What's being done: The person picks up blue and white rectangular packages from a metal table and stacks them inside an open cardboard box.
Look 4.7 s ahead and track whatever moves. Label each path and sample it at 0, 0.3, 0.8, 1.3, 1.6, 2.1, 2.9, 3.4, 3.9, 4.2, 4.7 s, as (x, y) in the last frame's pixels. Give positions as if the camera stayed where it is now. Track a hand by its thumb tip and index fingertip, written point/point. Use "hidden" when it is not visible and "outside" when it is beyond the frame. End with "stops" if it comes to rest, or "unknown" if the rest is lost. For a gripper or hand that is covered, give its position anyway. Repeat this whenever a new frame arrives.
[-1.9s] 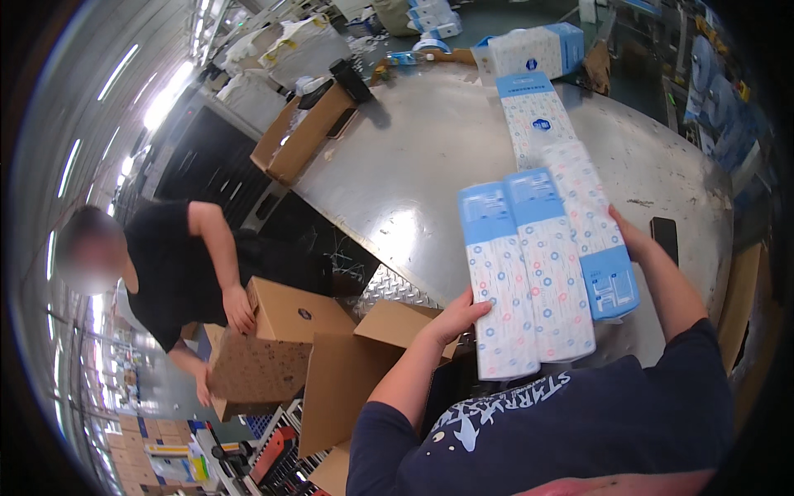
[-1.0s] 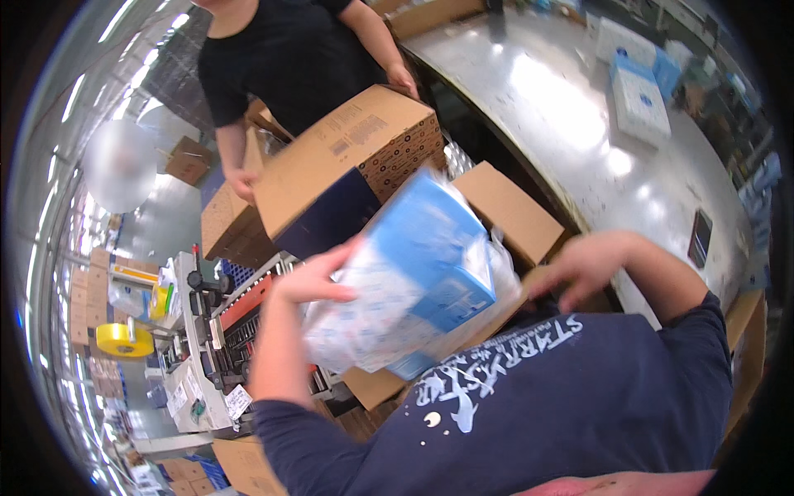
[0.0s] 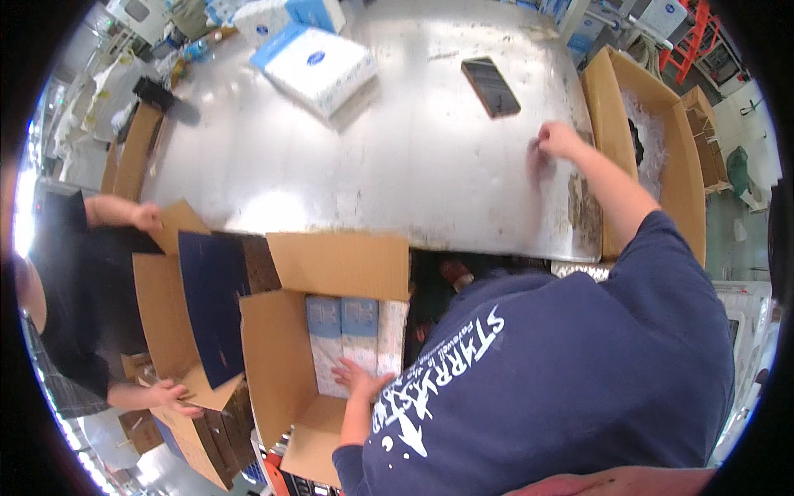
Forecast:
bunch of three blue and white packages: (355, 341) (333, 309) (333, 309) (333, 309) (333, 309) (333, 309) (333, 309) (333, 309) (333, 309) (333, 309) hidden
small clear plastic piece: (537, 149) (475, 147) (333, 260) (258, 234) (301, 260) hidden hidden hidden hidden hidden hidden
blue and white package: (316, 68) (316, 68) (316, 68) (316, 68) (316, 68) (296, 126) (281, 118) (300, 143) (367, 143) (118, 149) (316, 324)
blue and white package: hidden (292, 25) (292, 25) (292, 25) (292, 25) (292, 25) (332, 69) (351, 107) (439, 116) (311, 0) (365, 314)
blue and white package: hidden outside outside outside outside outside (355, 19) (389, 40) (509, 59) outside hidden
left hand: (390, 375)/(342, 360) (386, 314)/(366, 294) (337, 306)/(308, 294) (317, 303)/(313, 303) (308, 303)/(299, 299) (296, 209)/(277, 194) (304, 178)/(282, 160) (308, 151)/(311, 152) (403, 165)/(381, 135) (244, 265)/(196, 214) (302, 363)/(299, 347)
right hand: (538, 143)/(536, 137) (466, 140)/(461, 137) (322, 253)/(314, 252) (247, 230)/(250, 227) (272, 242)/(271, 237) (274, 93)/(284, 88) (336, 29)/(342, 5) (401, 74)/(390, 45) (510, 47)/(471, 62) (492, 29)/(420, 33) (394, 310)/(385, 298)

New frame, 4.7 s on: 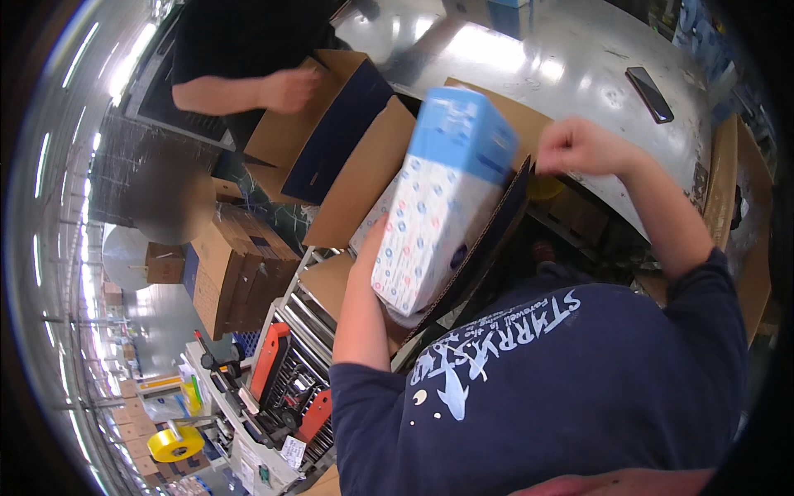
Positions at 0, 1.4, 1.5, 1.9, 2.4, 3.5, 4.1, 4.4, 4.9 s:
brown and navy cardboard box: (416, 217) (451, 197) (451, 197) (451, 197) (442, 228) (322, 326) (267, 377) (259, 388) (270, 417)
blue and white package: (434, 198) (427, 196) (429, 196) (414, 204) (414, 204) hidden hidden hidden hidden
blue and white package: (478, 217) (449, 238) (444, 245) (441, 239) (437, 240) hidden hidden hidden hidden
blue and white package: hidden (458, 278) (457, 283) (474, 283) (466, 279) hidden hidden hidden hidden
left hand: (398, 228)/(402, 215) (417, 278)/(415, 247) (423, 284)/(420, 250) (404, 280)/(390, 256) (435, 368)/(400, 325) (303, 320)/(281, 316) (278, 364)/(260, 366) (289, 380)/(268, 380) (399, 475)/(372, 479)
right hand: (549, 169)/(539, 166) (486, 258)/(451, 258) (487, 267)/(449, 268) (510, 237)/(486, 233) (486, 189)/(461, 173) (358, 279)/(368, 248) (267, 341)/(266, 317) (372, 347)/(378, 342) (464, 224)/(465, 222)

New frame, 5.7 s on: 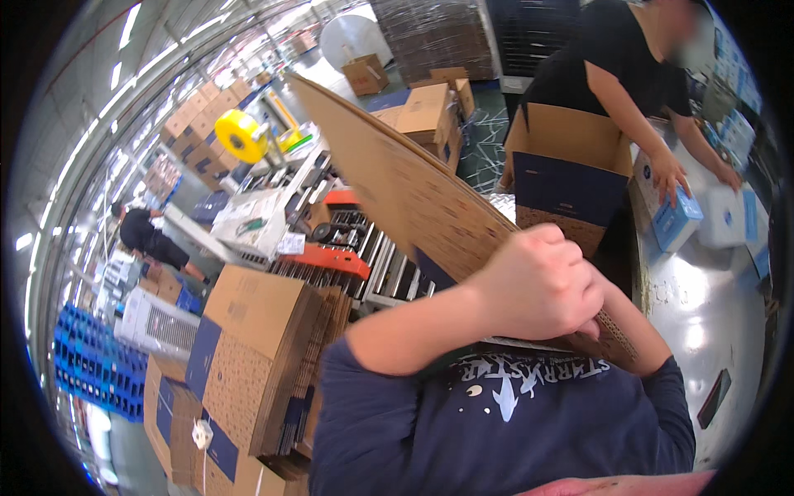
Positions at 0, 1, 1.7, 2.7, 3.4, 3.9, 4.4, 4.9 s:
brown and navy cardboard box: (434, 217) (503, 240) (504, 253) (542, 231) (532, 268) (555, 292) (537, 280) (523, 272)
blue and white package: hidden hidden (722, 224) (722, 224) (722, 224) (722, 224) (729, 244) (722, 254)
left hand: (585, 324)/(569, 296) (473, 255)/(489, 219) (443, 257)/(437, 228) (495, 274)/(502, 257) (467, 289)/(470, 256) (488, 299)/(485, 262) (490, 290)/(484, 253) (465, 293)/(469, 266)
right hand: (556, 270)/(535, 253) (534, 232)/(539, 211) (544, 233)/(552, 211) (617, 234)/(607, 198) (600, 306)/(633, 285) (645, 265)/(643, 268) (698, 229)/(691, 227) (705, 306)/(702, 316)

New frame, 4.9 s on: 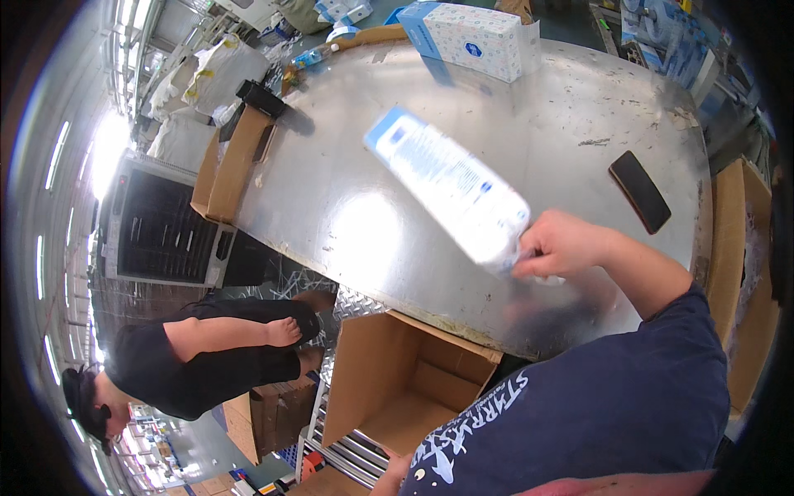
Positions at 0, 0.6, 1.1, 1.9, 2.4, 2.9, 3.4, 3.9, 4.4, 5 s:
blue and white package: (449, 188) (468, 185) (468, 185) (468, 185) (468, 185) (468, 185) (436, 271) (414, 305) (325, 319) (402, 419)
blue and white package: (465, 40) (451, 44) (428, 72) (459, 121) (451, 213) (451, 213) (451, 213) (461, 272) (385, 323) (428, 429)
blue and white package: hidden hidden hidden (419, 45) (415, 72) (407, 86) (428, 114) (497, 210) (490, 152) (468, 406)
left hand: (418, 453)/(393, 439) (418, 461)/(395, 454) (410, 458)/(386, 452) (410, 444)/(375, 439) (408, 449)/(380, 443) (386, 412)/(369, 392) (408, 292)/(397, 274) (410, 313)/(411, 287) (409, 415)/(395, 387) (397, 414)/(392, 398)
right hand: (520, 274)/(532, 272) (500, 55)/(511, 18) (450, 63)/(455, 45) (476, 129)/(443, 87) (437, 107)/(427, 67) (443, 80)/(438, 52) (454, 145)/(434, 94) (509, 213)/(474, 180) (524, 317)/(493, 284) (453, 450)/(426, 423)

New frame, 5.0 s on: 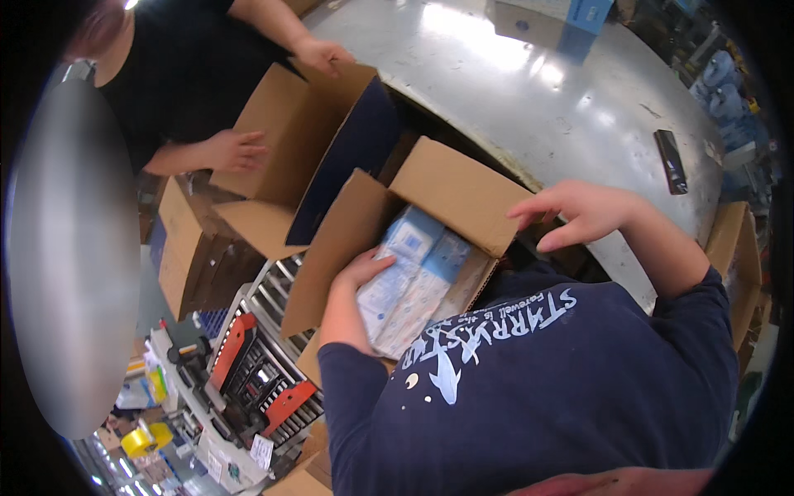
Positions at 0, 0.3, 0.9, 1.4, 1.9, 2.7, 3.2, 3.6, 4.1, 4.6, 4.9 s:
brown and navy cardboard box: (403, 254) (403, 254) (403, 254) (403, 254) (403, 254) (403, 254) (384, 370) (404, 273) (416, 247) stops
blue and white package: (395, 273) (386, 256) hidden hidden hidden hidden hidden hidden hidden hidden hidden
blue and white package: (558, 12) (558, 12) outside (542, 3) (542, 3) (558, 122) (221, 239) (372, 277) (367, 263) (367, 235) (367, 241)
blue and white package: outside outside outside (573, 16) (562, 21) (580, 146) (392, 253) (405, 295) (398, 275) (396, 244) (396, 249)
blue and white package: hidden hidden outside (593, 3) (606, 35) (649, 152) (502, 314) (450, 320) (459, 303) stops
left hand: (393, 264)/(387, 249) (418, 298)/(392, 251) (482, 121)/(462, 96) unknown
right hand: (544, 252)/(511, 219) (584, 198)/(565, 177) (568, 21)/(571, 0) (565, 6)/outside (575, 11)/outside (654, 133)/(624, 132) (554, 335)/(525, 321) (523, 319)/(502, 295) (736, 233)/(737, 233) (670, 299)/(665, 303) (674, 288)/(670, 292)

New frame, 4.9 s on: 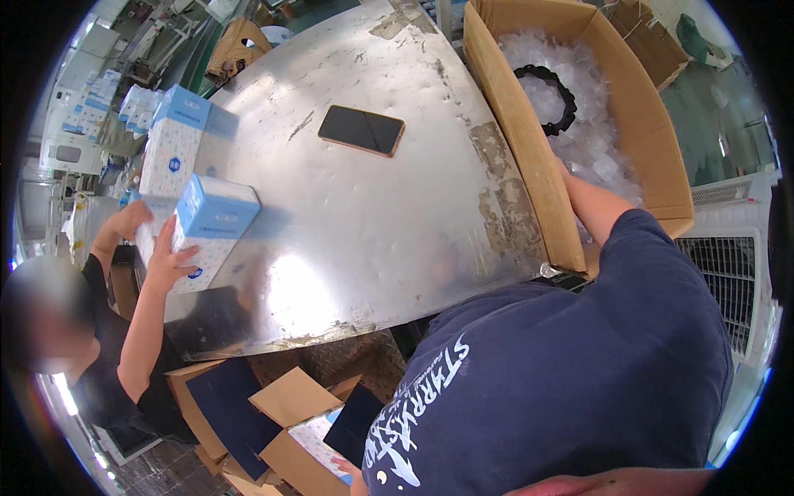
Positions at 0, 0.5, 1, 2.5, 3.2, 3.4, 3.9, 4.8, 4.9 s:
brown and navy cardboard box: (316, 434) (316, 434) (316, 434) (348, 457) (349, 442) (350, 438) (352, 454) outside outside
blue and white package: (310, 446) (315, 445) (326, 465) (333, 462) hidden hidden hidden hidden hidden
blue and white package: (323, 436) (331, 431) (342, 445) (360, 446) hidden hidden hidden hidden hidden
small clear plastic piece: hidden (570, 126) (479, 162) hidden hidden hidden hidden hidden hidden
left hand: (369, 456)/(323, 445) (377, 457)/(334, 444) (391, 456)/(353, 446) (349, 449)/(333, 457) (420, 468)/(387, 447) (376, 452)/(346, 462) (344, 490)/(342, 487) outside outside
right hand: (528, 162)/(533, 163) (572, 104)/(577, 112) (479, 131)/(496, 147) (309, 405)/(289, 407) (334, 421)/(336, 425) (285, 462)/(278, 462) (351, 441)/(326, 443) outside outside

